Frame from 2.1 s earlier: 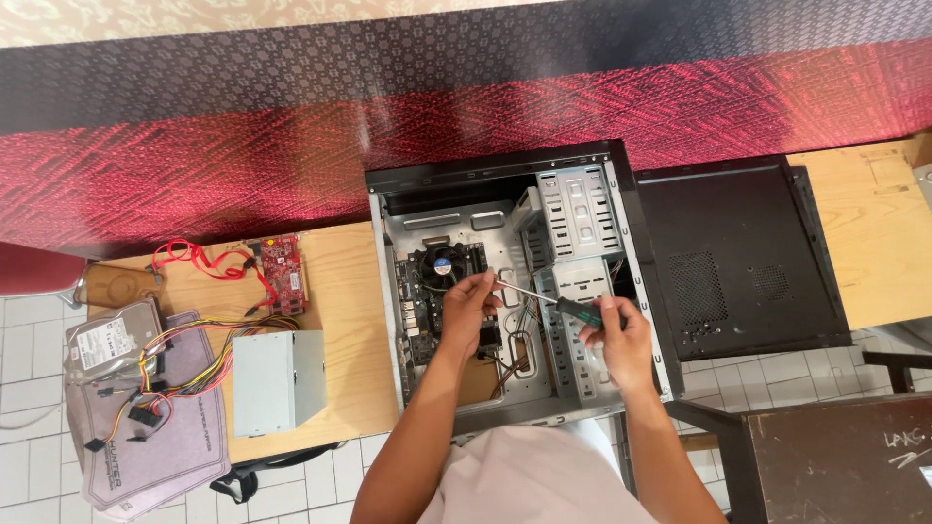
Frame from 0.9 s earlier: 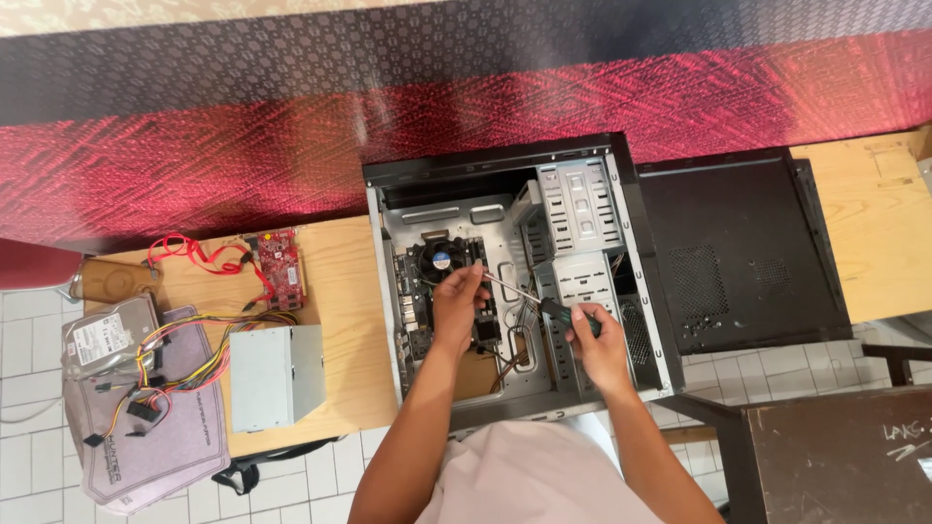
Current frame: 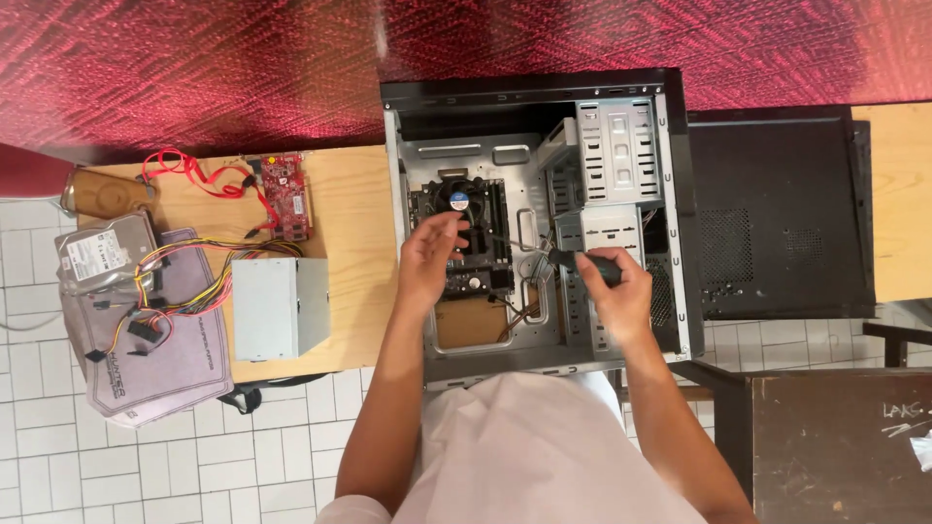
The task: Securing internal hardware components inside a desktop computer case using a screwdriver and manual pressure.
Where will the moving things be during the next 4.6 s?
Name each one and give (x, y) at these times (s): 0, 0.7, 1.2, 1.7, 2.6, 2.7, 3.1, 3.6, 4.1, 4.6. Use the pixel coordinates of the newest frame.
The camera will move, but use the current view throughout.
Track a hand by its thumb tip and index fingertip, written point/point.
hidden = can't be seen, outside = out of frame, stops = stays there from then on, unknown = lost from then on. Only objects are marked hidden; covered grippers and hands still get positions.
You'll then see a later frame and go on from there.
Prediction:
screwdriver with dark green-black handle: (561, 258) (533, 277) (545, 273) (580, 263) (580, 261) (580, 260) (575, 262) (555, 228) (524, 236) (522, 243)
left hand: (452, 225)/(458, 216) (460, 222)/(463, 216) (482, 215)/(480, 213) (475, 226)/(501, 236) (482, 232)/(490, 227) (482, 232)/(490, 230) (483, 232)/(491, 231) (457, 206)/(466, 207) (428, 241)/(435, 234) (406, 249)/(429, 237)
right hand: (579, 260)/(584, 258) (536, 282)/(550, 274) (562, 274)/(571, 270) (616, 265)/(616, 265) (616, 262)/(614, 261) (615, 262)/(614, 262) (609, 265)/(607, 264) (589, 229)/(580, 225) (563, 227)/(549, 232) (565, 234)/(549, 237)

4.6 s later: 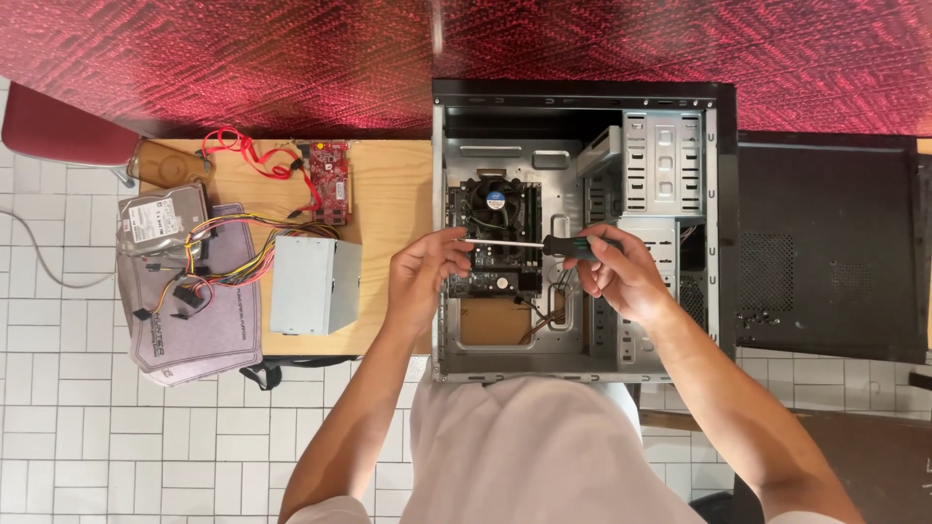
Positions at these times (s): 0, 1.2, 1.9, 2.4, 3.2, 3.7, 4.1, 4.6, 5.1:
screwdriver with dark green-black handle: (552, 246) (514, 278) (501, 284) (451, 292) (446, 305) stops
left hand: (437, 239)/(461, 230) (405, 270)/(433, 272) (410, 273)/(442, 275) (408, 268)/(433, 274) (462, 309)/(453, 280) (455, 308)/(458, 279) (464, 303)/(458, 272) stops
right hand: (596, 241)/(579, 242) (510, 289)/(512, 278) (501, 297)/(502, 280) (453, 307)/(458, 278) (462, 307)/(454, 280) (459, 307)/(460, 296) (455, 294)/(474, 298) (455, 299)/(463, 302) (458, 290)/(467, 304)

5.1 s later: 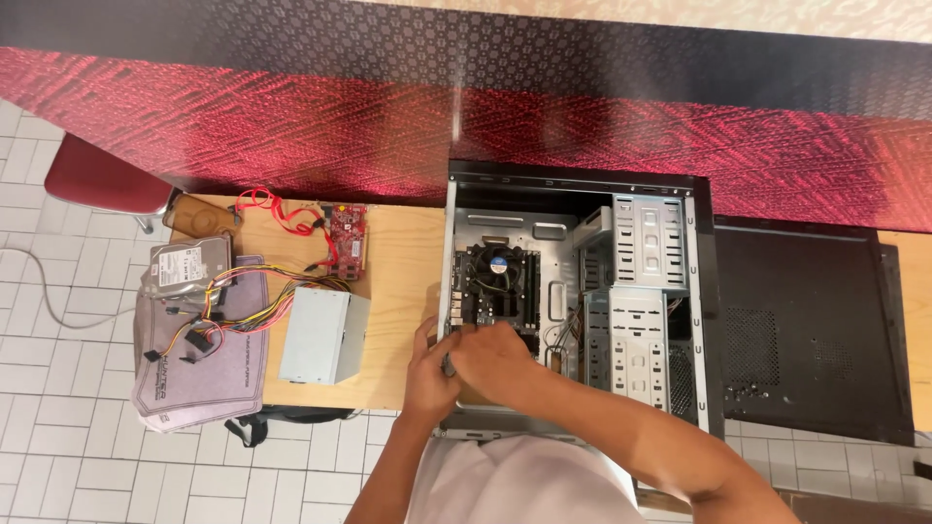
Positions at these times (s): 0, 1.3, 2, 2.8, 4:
screwdriver with dark green-black handle: (449, 364) (447, 363) (456, 342) (467, 337) (460, 344)
left hand: (466, 362)/(462, 333) (465, 361)/(462, 332) (481, 393)/(442, 363) stops
right hand: (460, 346)/(468, 360) (460, 352)/(463, 353) (461, 356)/(467, 329) (470, 353)/(470, 317) (475, 356)/(476, 339)

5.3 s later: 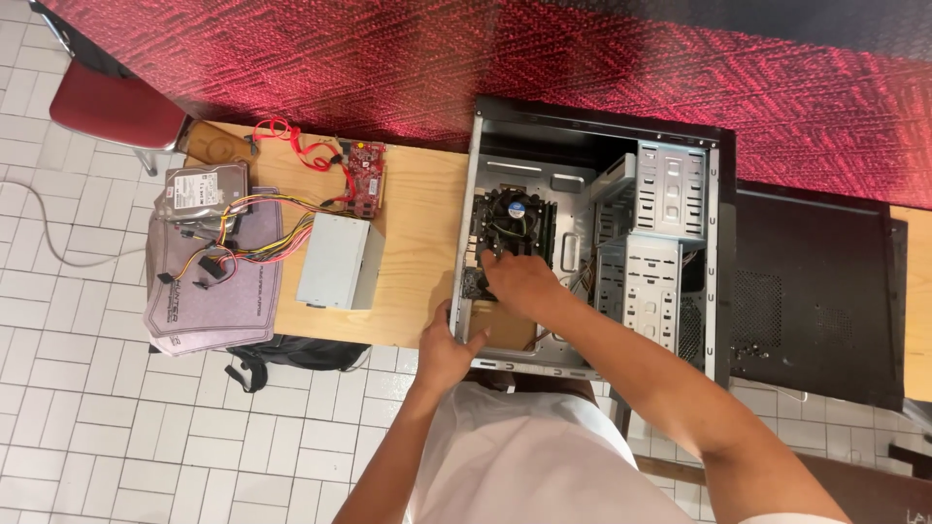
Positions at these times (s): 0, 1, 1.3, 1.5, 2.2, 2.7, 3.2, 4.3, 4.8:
right hand: (500, 296)/(495, 264) (495, 297)/(487, 260) (488, 296)/(487, 264) (484, 289)/(487, 264) (481, 291)/(490, 280) (481, 290)/(483, 272) (493, 297)/(485, 266) (488, 294)/(481, 274) (477, 303)/(483, 306)

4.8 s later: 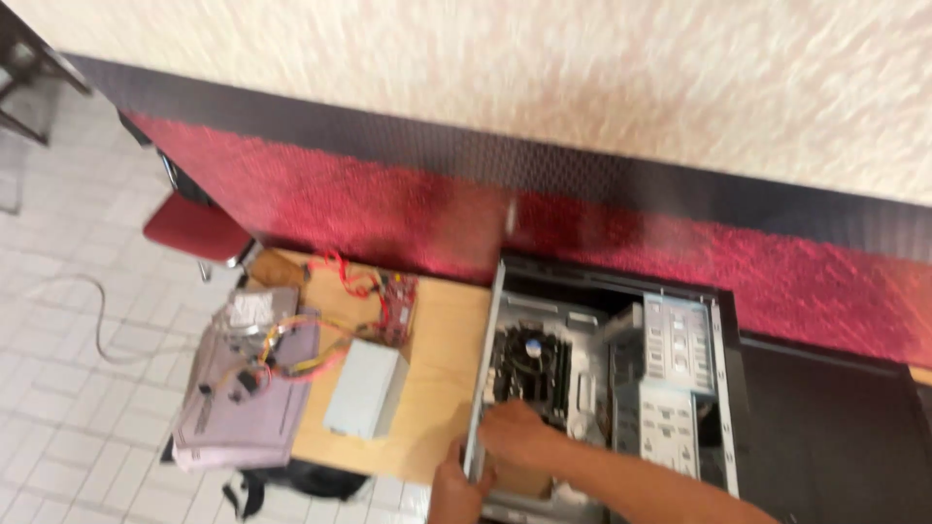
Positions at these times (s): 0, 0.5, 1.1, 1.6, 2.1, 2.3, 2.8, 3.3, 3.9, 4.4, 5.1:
screwdriver with dark green-black handle: hidden hidden hidden hidden hidden hidden hidden hidden hidden (557, 433) outside
left hand: (492, 470)/(477, 438) (488, 469)/(472, 443) (490, 470)/(475, 437) (497, 466)/(482, 438) (495, 470)/(476, 438) (493, 471)/(475, 438) (499, 473)/(473, 438) (498, 479)/(468, 437) (503, 476)/(483, 441) (489, 468)/(468, 449) (580, 413)/(568, 393)
right hand: (492, 442)/(498, 445) (492, 449)/(496, 453) (495, 459)/(496, 460) (505, 461)/(512, 458) (510, 454)/(504, 461) (507, 465)/(503, 468) (506, 459)/(503, 459) (505, 469)/(505, 460) (508, 459)/(502, 451) (559, 448)/(565, 431) outside

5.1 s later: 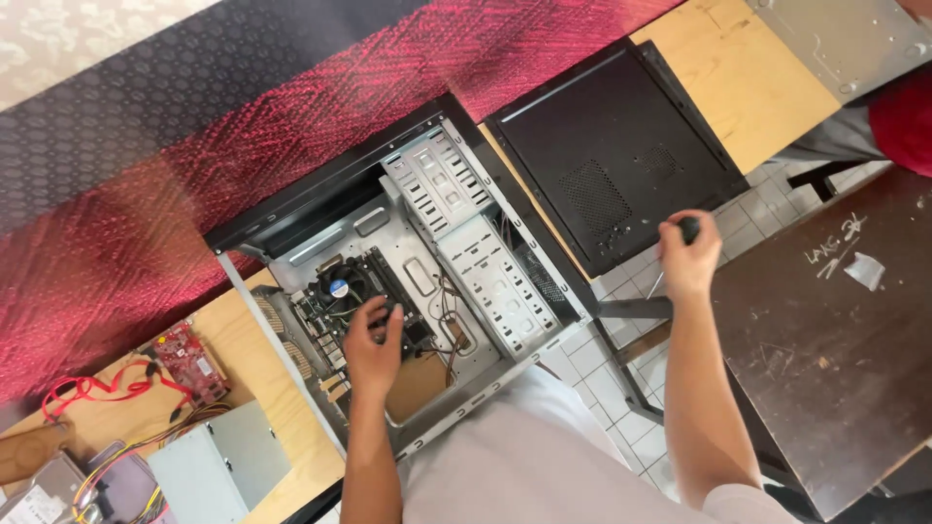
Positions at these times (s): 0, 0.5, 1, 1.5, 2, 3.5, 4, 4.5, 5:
screwdriver with dark green-black handle: (680, 242) (611, 253) (615, 253) (635, 264) (582, 277) (645, 235) (637, 231) (644, 254) (585, 272)
right hand: (665, 224)/(668, 222) (602, 253)/(609, 248) (604, 252)/(606, 252) (643, 203)/(643, 222) (587, 212)/(584, 226) (632, 233)/(636, 230) (625, 231)/(630, 227) (638, 210)/(637, 214) (595, 214)/(592, 224)

